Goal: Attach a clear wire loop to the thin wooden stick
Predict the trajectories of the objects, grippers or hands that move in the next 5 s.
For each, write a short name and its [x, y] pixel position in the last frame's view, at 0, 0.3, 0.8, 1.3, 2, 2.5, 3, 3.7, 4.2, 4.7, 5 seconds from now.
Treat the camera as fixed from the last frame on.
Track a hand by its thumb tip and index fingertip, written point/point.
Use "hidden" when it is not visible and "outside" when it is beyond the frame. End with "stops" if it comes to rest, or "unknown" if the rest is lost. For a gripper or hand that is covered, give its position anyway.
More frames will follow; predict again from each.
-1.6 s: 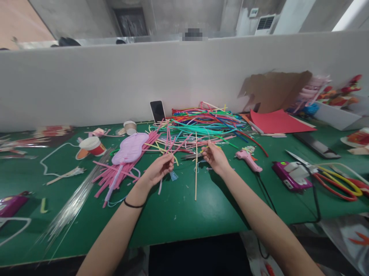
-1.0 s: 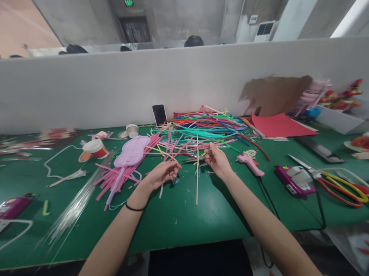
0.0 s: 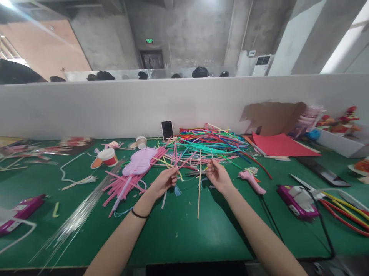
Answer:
left hand: [179, 167]/[179, 175] [179, 169]/[180, 173] [178, 169]/[179, 172] [179, 168]/[179, 172] [178, 170]/[178, 172] [178, 170]/[176, 173] [175, 167]/[175, 170] [177, 168]/[178, 170] [180, 168]/[179, 171] [180, 169]/[180, 173] [180, 170]/[178, 167]
right hand: [211, 158]/[210, 161] [211, 159]/[211, 161] [210, 158]/[209, 161] [210, 159]/[209, 161] [209, 159]/[208, 161] [210, 159]/[209, 162] [202, 162]/[198, 163] [194, 169]/[190, 172] [195, 169]/[192, 168] [197, 168]/[194, 164] [198, 168]/[195, 166]

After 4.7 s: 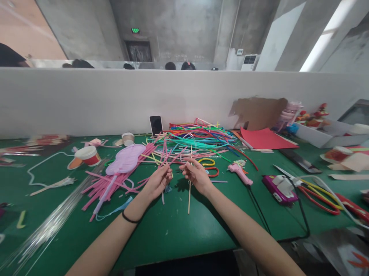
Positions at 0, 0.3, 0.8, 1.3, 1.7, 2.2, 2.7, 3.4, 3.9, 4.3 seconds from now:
left hand: [169, 166]/[169, 169] [169, 166]/[167, 164] [185, 182]/[187, 179] [185, 181]/[188, 181] [184, 180]/[186, 181] [175, 173]/[178, 173] [177, 174]/[179, 172] [177, 172]/[180, 175] [176, 172]/[178, 170] [178, 173]/[180, 176]
right hand: [187, 163]/[184, 159] [187, 164]/[185, 161] [187, 164]/[185, 161] [188, 162]/[186, 159] [188, 161]/[186, 159] [189, 160]/[187, 162] [179, 171]/[177, 171] [184, 165]/[183, 164] [184, 166]/[182, 167] [184, 167]/[182, 161]

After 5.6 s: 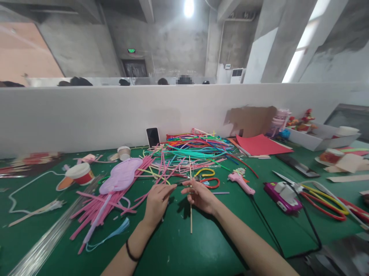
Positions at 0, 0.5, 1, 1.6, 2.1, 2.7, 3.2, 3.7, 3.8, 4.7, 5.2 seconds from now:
right hand: [189, 179]/[183, 184] [191, 177]/[187, 186] [194, 173]/[190, 182] [194, 174]/[192, 182] [196, 171]/[192, 179] [196, 173]/[192, 179] [196, 173]/[194, 179] [191, 179]/[188, 186] [191, 180]/[188, 186] [191, 179]/[184, 185] [192, 176]/[186, 184]

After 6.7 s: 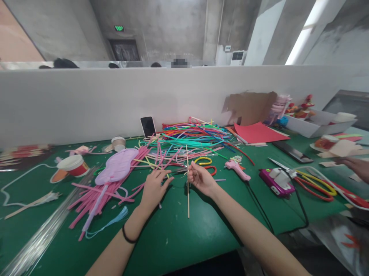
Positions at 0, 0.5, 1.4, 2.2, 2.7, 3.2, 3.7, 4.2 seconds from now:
left hand: [173, 178]/[172, 173] [173, 178]/[171, 171] [171, 177]/[170, 171] [163, 170]/[165, 169] [168, 177]/[170, 175] [174, 181]/[177, 180] [166, 178]/[174, 176] [159, 170]/[160, 168]
right hand: [192, 161]/[190, 169] [191, 161]/[190, 170] [190, 164]/[189, 169] [187, 167]/[184, 165] [190, 163]/[187, 163] [193, 161]/[192, 162] [193, 167]/[195, 169] [192, 162]/[192, 168]

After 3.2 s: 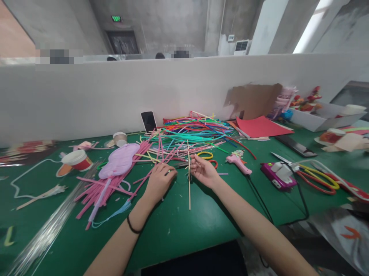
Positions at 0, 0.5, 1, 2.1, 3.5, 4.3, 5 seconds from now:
thin wooden stick: [189, 174] [189, 174] [189, 174] [182, 182] [181, 216] stops
clear wire loop: [188, 175] [188, 176] [189, 174] hidden [187, 165] [191, 162] [187, 170]
left hand: [175, 175]/[178, 174] [167, 172]/[175, 170] [160, 164]/[161, 162] [148, 157]/[149, 157] [166, 164]/[167, 163] [157, 161]/[159, 162] [180, 175]/[177, 183]
right hand: [194, 155]/[192, 156] [194, 161]/[196, 163] [193, 156]/[193, 162] [178, 182]/[182, 186] [177, 171]/[176, 175] [176, 189]/[178, 186] [178, 167]/[177, 171]

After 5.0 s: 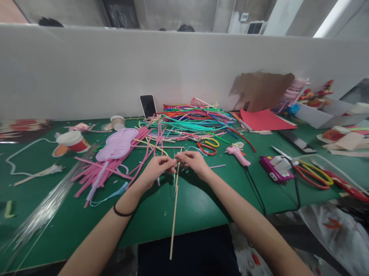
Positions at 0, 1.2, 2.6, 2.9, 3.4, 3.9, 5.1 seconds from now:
clear wire loop: [186, 157] [185, 158] [186, 165] [187, 165] [186, 164] stops
left hand: [179, 162]/[175, 170] [178, 162]/[172, 169] [160, 157]/[159, 161] [162, 159]/[159, 166] [163, 158]/[160, 165] [163, 158]/[160, 166] [162, 154]/[159, 159]
right hand: [177, 154]/[175, 158] [178, 156]/[178, 161] [199, 162]/[198, 156] [199, 163]/[199, 156] [198, 161]/[198, 155] [197, 161]/[198, 155] [198, 156]/[198, 150]

